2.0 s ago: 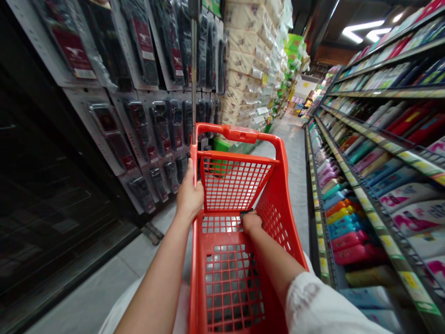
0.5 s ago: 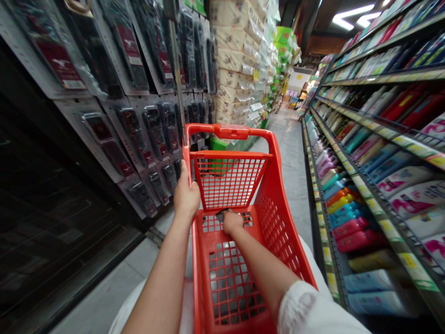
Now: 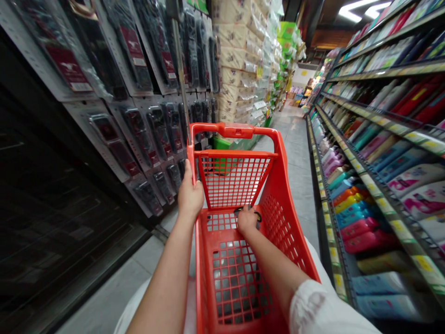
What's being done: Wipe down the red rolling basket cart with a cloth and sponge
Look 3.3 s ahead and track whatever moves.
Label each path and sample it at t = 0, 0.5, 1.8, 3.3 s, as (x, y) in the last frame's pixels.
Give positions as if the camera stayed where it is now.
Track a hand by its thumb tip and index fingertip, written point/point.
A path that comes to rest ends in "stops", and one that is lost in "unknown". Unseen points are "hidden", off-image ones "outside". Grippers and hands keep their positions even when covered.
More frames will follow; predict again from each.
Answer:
gray and yellow cleaning cloth: (249, 214) (210, 215) (214, 232) (245, 222)
right hand: (244, 213)/(241, 214) (205, 219)/(201, 220) (212, 242)/(206, 235) (244, 227)/(245, 222)

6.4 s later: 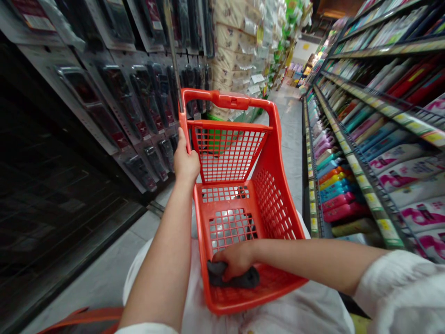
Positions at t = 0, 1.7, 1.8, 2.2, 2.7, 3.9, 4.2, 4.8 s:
gray and yellow cleaning cloth: (229, 276) hidden (256, 267) (254, 175) (276, 247) (257, 174) (261, 186) (274, 235)

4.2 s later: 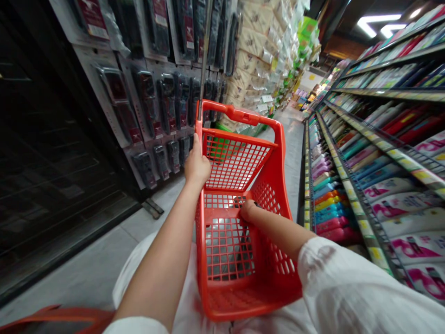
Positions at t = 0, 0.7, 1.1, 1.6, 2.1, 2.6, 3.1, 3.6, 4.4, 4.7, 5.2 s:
red rolling basket cart: (236, 213) (238, 209) (236, 204) (239, 203) (226, 192) (223, 183) (222, 178) (217, 178) (213, 171) (204, 173) (205, 173)
gray and yellow cleaning cloth: (261, 198) (271, 247) (270, 275) (273, 179) (265, 157) (252, 173) (243, 170) (241, 163) (259, 144) (274, 138) (272, 127)
left hand: (204, 159)/(195, 134) (205, 158)/(196, 132) (203, 155)/(195, 130) (205, 152)/(195, 128) (205, 137)/(201, 122) (258, 202)/(252, 205) (228, 199)/(229, 201) (219, 199)/(219, 203) (243, 171)/(228, 183) (235, 169)/(223, 181) (238, 172)/(224, 183)

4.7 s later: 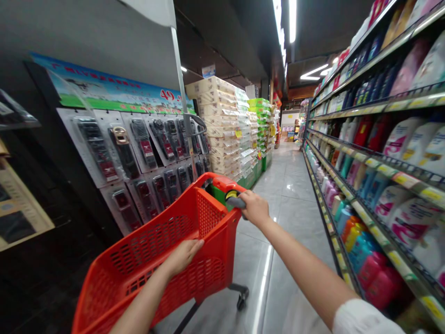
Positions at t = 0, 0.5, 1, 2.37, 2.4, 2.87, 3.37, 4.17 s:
red rolling basket cart: (177, 254) (178, 254) (177, 254) (183, 250) (182, 250) (189, 250) (197, 247) (209, 242)
gray and yellow cleaning cloth: (236, 200) (236, 189) (245, 188) (250, 200) (248, 203) (246, 204) (247, 211) (247, 227)
left hand: (205, 241)/(200, 255) (207, 244)/(201, 258) (208, 242)/(201, 257) (213, 241)/(207, 257) (212, 241)/(206, 257) (213, 235)/(217, 249) unknown
right hand: (244, 206)/(239, 200) (239, 196)/(238, 193) (236, 193)/(239, 190) (251, 206)/(252, 193) (249, 209)/(251, 195) (251, 215)/(243, 203) (247, 216)/(239, 211) (253, 235)/(246, 220)

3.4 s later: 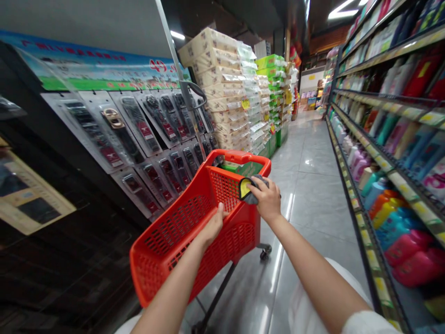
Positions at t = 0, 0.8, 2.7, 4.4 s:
red rolling basket cart: (198, 227) (211, 222) hidden (225, 210)
gray and yellow cleaning cloth: (250, 189) (252, 205) (262, 194) (261, 209)
right hand: (251, 195)/(242, 190) (258, 213)/(251, 198) (256, 202)/(259, 190) (261, 200)/(261, 190)

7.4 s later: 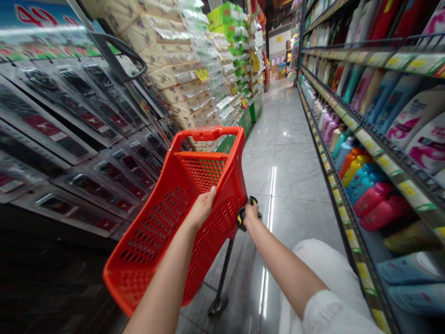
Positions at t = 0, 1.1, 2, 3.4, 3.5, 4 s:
gray and yellow cleaning cloth: hidden (235, 210) (202, 215) (226, 218) (226, 210) (241, 204)
left hand: (218, 188)/(226, 201) (218, 186)/(227, 198) (187, 201)/(209, 205) (209, 210)/(218, 206) (210, 208)/(219, 204) (211, 200)/(219, 197)

